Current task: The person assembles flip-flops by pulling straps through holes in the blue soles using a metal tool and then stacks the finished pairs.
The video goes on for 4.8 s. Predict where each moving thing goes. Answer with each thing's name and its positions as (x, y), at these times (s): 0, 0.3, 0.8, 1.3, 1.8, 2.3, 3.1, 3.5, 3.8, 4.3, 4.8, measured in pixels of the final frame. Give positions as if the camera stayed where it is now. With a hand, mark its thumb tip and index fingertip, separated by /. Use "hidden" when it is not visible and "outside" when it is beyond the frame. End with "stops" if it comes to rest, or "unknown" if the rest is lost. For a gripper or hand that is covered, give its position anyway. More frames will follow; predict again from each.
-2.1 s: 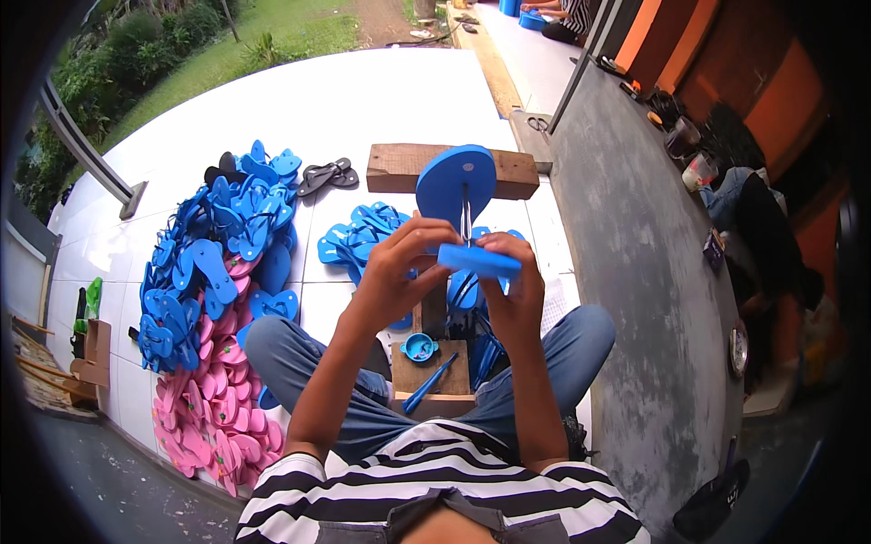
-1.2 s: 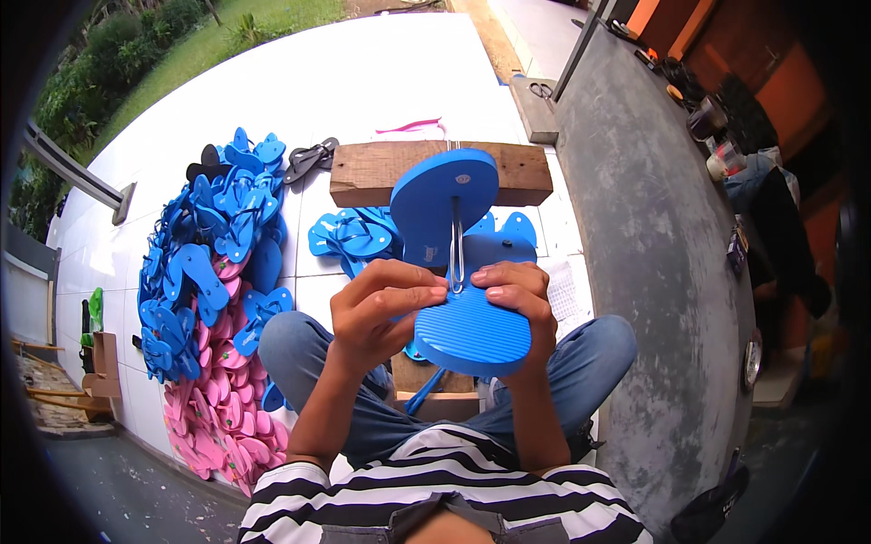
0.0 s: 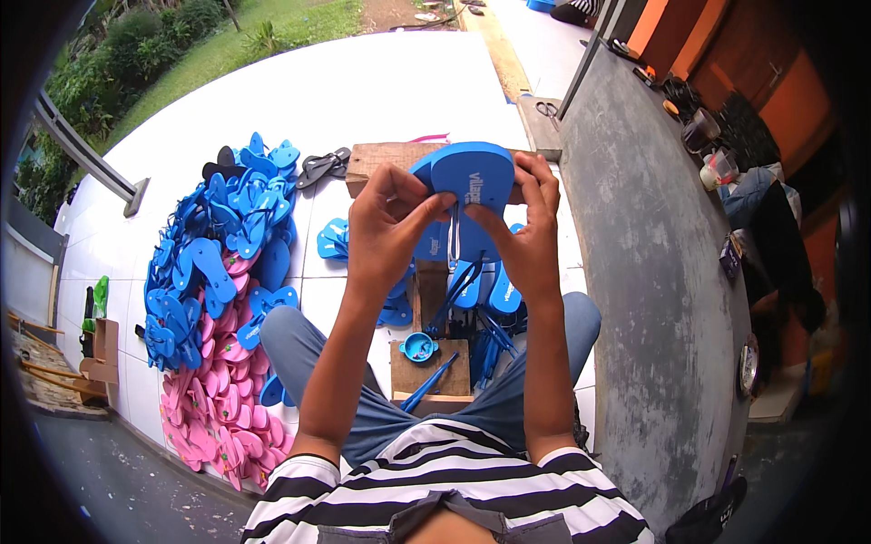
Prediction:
blue flip-flop sole: (465, 201) (471, 200) (469, 207) (469, 207) (469, 207) (469, 207) (468, 209) (464, 212) (467, 214) (470, 222) (476, 361)
blue flip-flop strap: (450, 299) (450, 299) (459, 297) (456, 316) (440, 290) (460, 308) (459, 305) (460, 320) (464, 285) (456, 353) (447, 466)
left hand: (446, 194)/(424, 195) (435, 215)/(423, 208) (459, 320)/(456, 312) (448, 355)/(438, 356) (404, 305)/(396, 294) (450, 279)/(457, 283) (458, 190)/(451, 156) (460, 198)/(446, 168) (448, 214)/(436, 190) (455, 195)/(468, 196) (465, 344)/(464, 351)
right hand: (465, 212)/(501, 171) (464, 211)/(499, 168) (461, 313)/(467, 302) (457, 346)/(455, 339) (490, 321)/(491, 305) (474, 281)/(463, 274) (459, 261)/(464, 263) (467, 245)/(475, 252) (461, 250)/(464, 244) (454, 212)/(456, 178) (462, 355)/(470, 334)

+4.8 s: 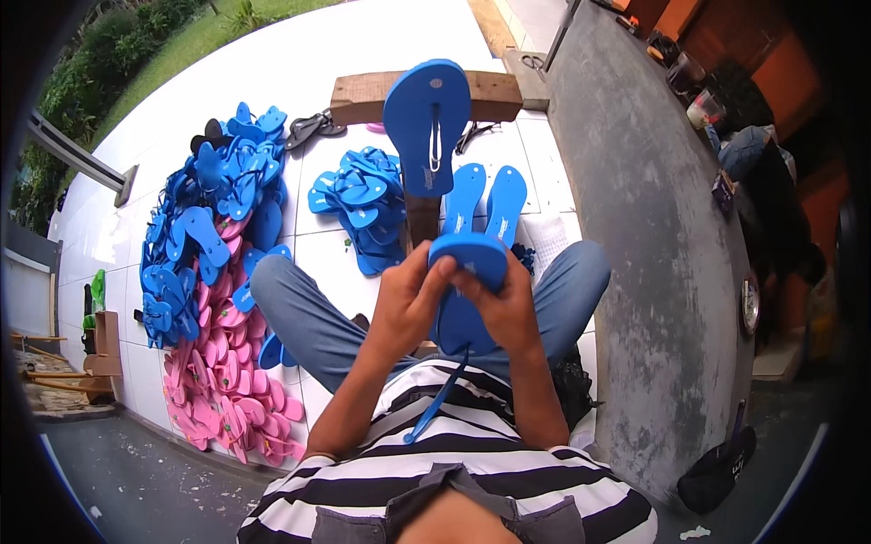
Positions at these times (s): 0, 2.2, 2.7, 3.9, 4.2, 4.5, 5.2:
blue flip-flop sole: (467, 288) (414, 212) (416, 182) (421, 139) stops
blue flip-flop strap: (442, 392) hidden (402, 263) (416, 223) (471, 247) (450, 210) (438, 182)
left hand: (453, 262)/(453, 274) (440, 228)/(393, 188) (433, 188)/(388, 142) (413, 280)/(430, 268) (457, 258)/(453, 249) (463, 231)/(460, 221) (407, 115)/(392, 82)
right hand: (451, 275)/(458, 256) (441, 214)/(458, 199) (441, 206)/(457, 200) (400, 307)/(393, 311) (503, 234)/(495, 232) (453, 199)/(459, 191) (450, 176)/(433, 190)

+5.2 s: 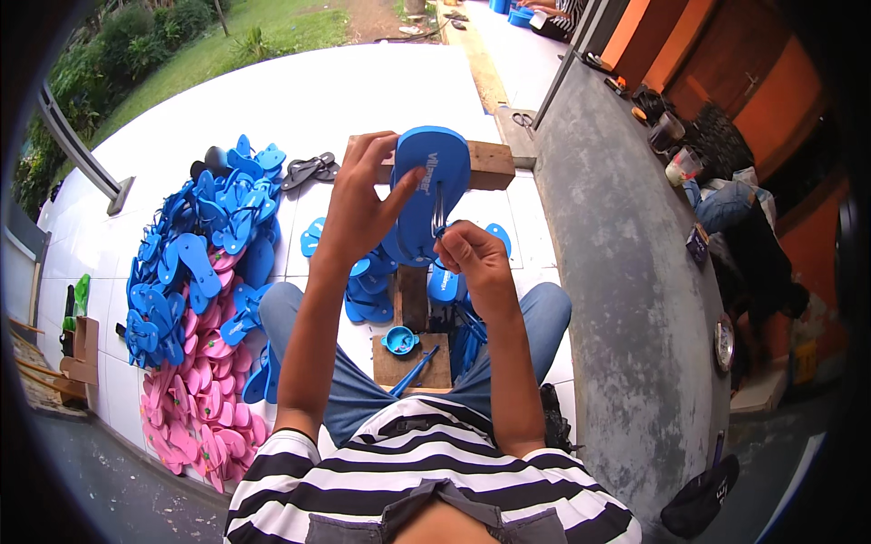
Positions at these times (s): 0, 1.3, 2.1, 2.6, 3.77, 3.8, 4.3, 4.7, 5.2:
blue flip-flop sole: (425, 194) (423, 225) (424, 209) (432, 361) (383, 326) (383, 324) (367, 337) (336, 314) (333, 317)
blue flip-flop strap: (441, 241) hidden hidden hidden (393, 331) (392, 330) (376, 340) (341, 318) (333, 319)
left hand: (416, 175)/(405, 142) (414, 194)/(413, 196) (433, 218)/(407, 209) (433, 252)/(415, 249) (356, 282)/(354, 280) (353, 280)/(352, 278) (338, 292)/(327, 286) (316, 272)/(308, 264) (376, 319)/(375, 312)
right hand: (453, 236)/(435, 248) (461, 195)/(432, 190) (462, 205)/(437, 193) (450, 277)/(463, 262) (425, 341)/(416, 338) (426, 342)/(416, 342) (398, 357)/(393, 356) (386, 366)/(392, 372) (422, 344)/(430, 338)

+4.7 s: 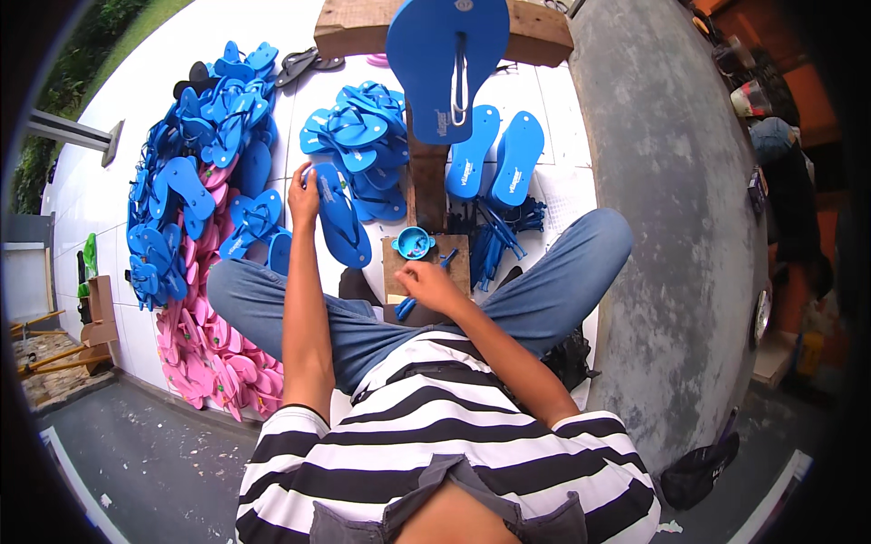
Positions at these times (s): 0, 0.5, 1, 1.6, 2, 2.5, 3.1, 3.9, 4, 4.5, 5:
blue flip-flop strap: (412, 301) (412, 301) (412, 301) (427, 283) (438, 268) (449, 273) (413, 239) (467, 222) (473, 225) (455, 161) (443, 184)
left hand: (314, 172)/(306, 165) (386, 219)/(384, 211) (386, 227)/(383, 218) (435, 260)/(426, 254) (434, 290)/(427, 271) (445, 288)/(441, 279) (420, 262)/(419, 255) (474, 255)/(475, 237) (479, 250)/(479, 245) (460, 198)/(465, 196) (450, 199)/(466, 202)
right hand: (396, 275)/(403, 280) (438, 246)/(446, 239) (420, 261)/(415, 229) (493, 148)/(475, 84) (479, 127)/(459, 74) (471, 138)/(461, 79) (451, 158)/(446, 99) (476, 128)/(450, 64) (476, 137)/(446, 78) (517, 146)/(515, 141) (474, 172)/(467, 160)

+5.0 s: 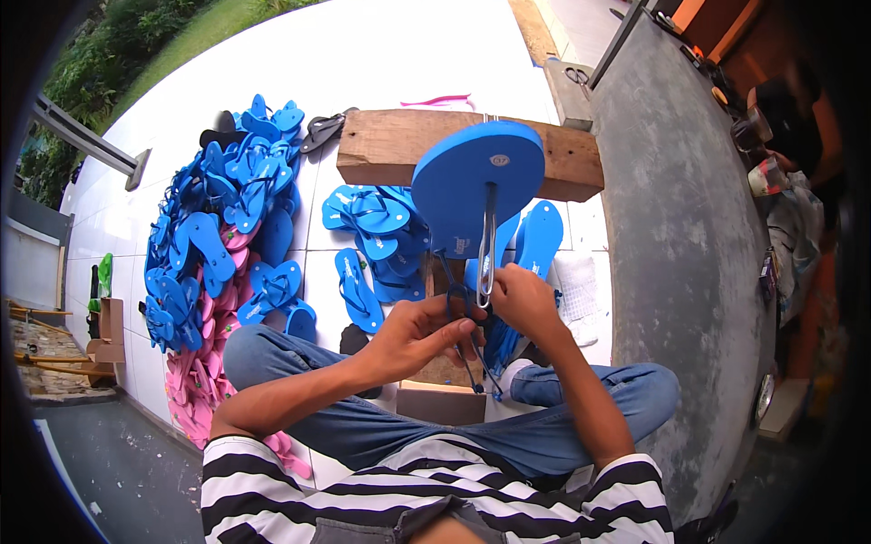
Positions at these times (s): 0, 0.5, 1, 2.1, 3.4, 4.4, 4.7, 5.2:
blue flip-flop sole: (475, 184) (475, 184) (473, 181) (470, 182) (455, 315) (504, 333) (491, 322) (525, 280)
blue flip-flop strap: (463, 320) (481, 321) (496, 288) (547, 291) hidden hidden hidden (450, 394)
left hand: (468, 324)/(483, 321) (494, 343)/(492, 337) (462, 182)/(458, 132) (453, 184)/(457, 134) (461, 337)/(447, 313) (454, 355)/(461, 343) (454, 322)/(445, 306) (478, 295)/(455, 245)
right hand: (493, 276)/(488, 261) (486, 310)/(479, 284) (497, 303)/(502, 281) (506, 288)/(495, 271) (456, 355)/(480, 334) (490, 342)/(514, 318) (478, 326)/(508, 295) (490, 309)/(527, 240)

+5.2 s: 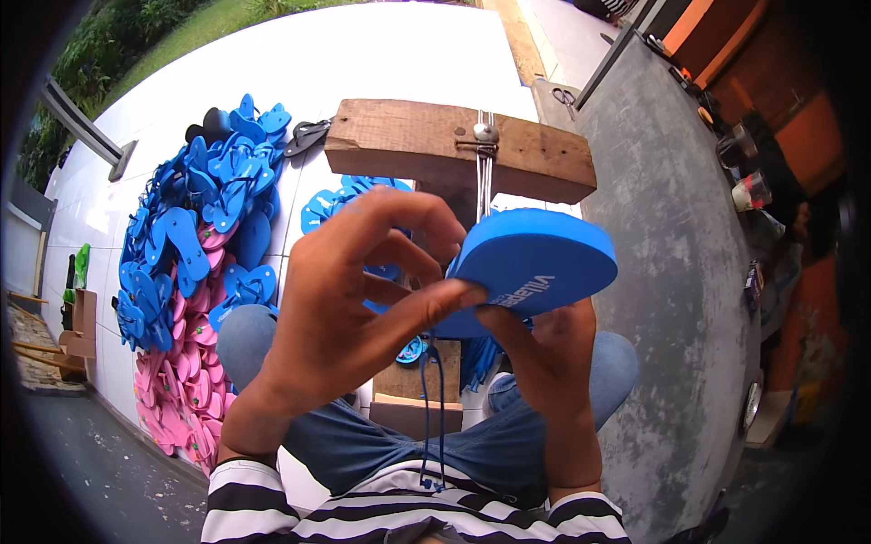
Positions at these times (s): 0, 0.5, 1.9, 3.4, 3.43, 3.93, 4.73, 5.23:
blue flip-flop sole: (517, 276) (500, 186) (487, 184) (500, 201) (497, 213) (496, 185) (494, 188) (495, 203)
blue flip-flop strap: (433, 401) (513, 350) (445, 286) (451, 331) (450, 326) (467, 328) (460, 327) (470, 291)
left hand: (470, 286)/(449, 230) (472, 174)/(455, 163) (379, 309)/(376, 292) (480, 183)/(471, 160) (480, 192)/(470, 168) (482, 173)/(473, 123) (476, 167)/(473, 131) (479, 188)/(473, 140)
right hand: (479, 307)/(519, 238) (498, 200)/(551, 201) (484, 329)/(496, 309) (485, 282)/(478, 272) (485, 286)/(480, 274) (498, 284)/(488, 273) (489, 248)/(470, 241) (473, 287)/(470, 275)

